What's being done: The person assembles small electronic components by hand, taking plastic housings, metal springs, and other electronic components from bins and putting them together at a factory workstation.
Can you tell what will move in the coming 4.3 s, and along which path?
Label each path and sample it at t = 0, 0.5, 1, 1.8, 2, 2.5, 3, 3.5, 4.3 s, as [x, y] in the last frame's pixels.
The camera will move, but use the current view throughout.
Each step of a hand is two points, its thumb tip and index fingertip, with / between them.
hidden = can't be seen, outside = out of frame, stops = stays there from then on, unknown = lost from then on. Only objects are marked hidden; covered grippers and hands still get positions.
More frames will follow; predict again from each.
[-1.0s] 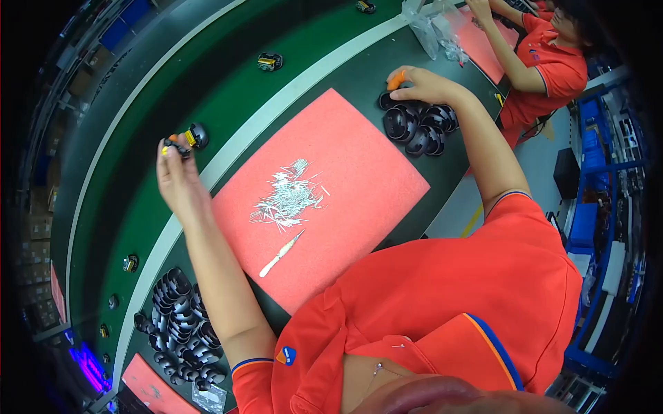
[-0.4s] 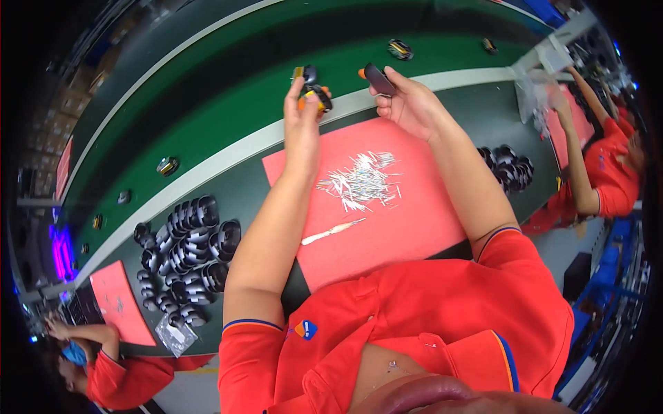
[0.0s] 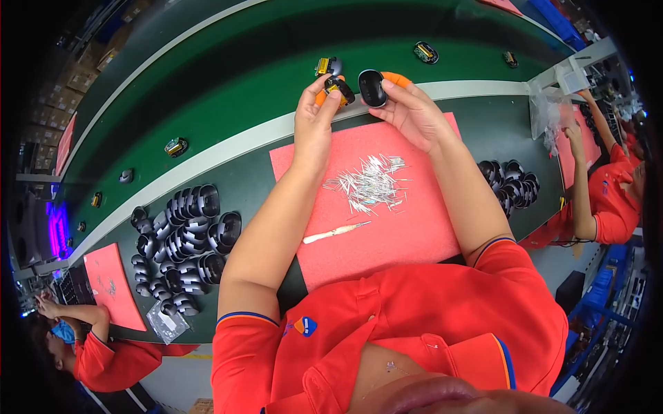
black electronic module with yellow battery: [339, 91] [347, 98] [349, 99] [348, 100] [343, 95] [286, 84] [319, 77] stops
dark oval plastic housing: [372, 88] [374, 85] [360, 86] [360, 95] [353, 92] [298, 83] [325, 76] stops
black electronic module with yellow battery: [176, 147] [176, 147] [176, 147] [176, 147] [176, 147] [176, 147] [229, 113] [281, 88] [315, 110]
left hand: [336, 90]/[332, 76] [343, 96]/[341, 84] [345, 96]/[346, 87] [346, 97]/[345, 85] [341, 92]/[325, 77] [296, 80]/[275, 67] [232, 111]/[224, 92] [247, 79]/[261, 74] [282, 101]/[300, 88]
right hand: [389, 78]/[374, 77] [385, 81]/[377, 69] [364, 97]/[373, 69] [362, 100]/[365, 84] [364, 99]/[365, 85] [356, 121]/[353, 100] [352, 109]/[353, 92] [495, 149]/[497, 135] [464, 97]/[455, 93]

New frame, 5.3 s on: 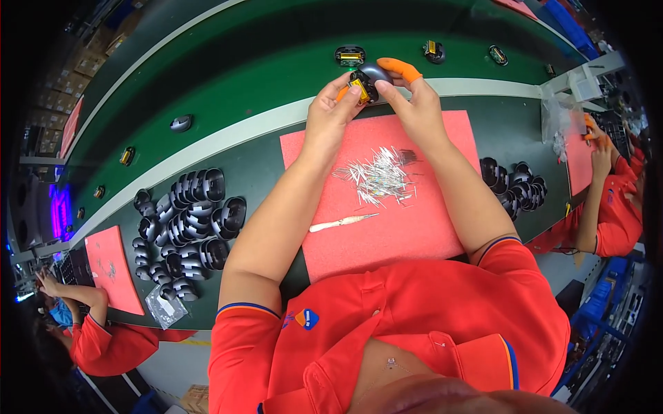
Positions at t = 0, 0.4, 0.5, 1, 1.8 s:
black electronic module with yellow battery: [362, 88] [363, 88] [361, 88] [356, 81] [297, 65]
dark oval plastic housing: [375, 77] [375, 78] [372, 79] [355, 80] [285, 72]
left hand: [357, 86]/[357, 74] [356, 87]/[354, 74] [355, 88]/[354, 76] [341, 76]/[325, 65] [273, 43]/[264, 36]
right hand: [378, 85]/[383, 63] [375, 88]/[385, 67] [374, 90]/[385, 71] [395, 75]/[388, 64] [364, 91]/[365, 86]

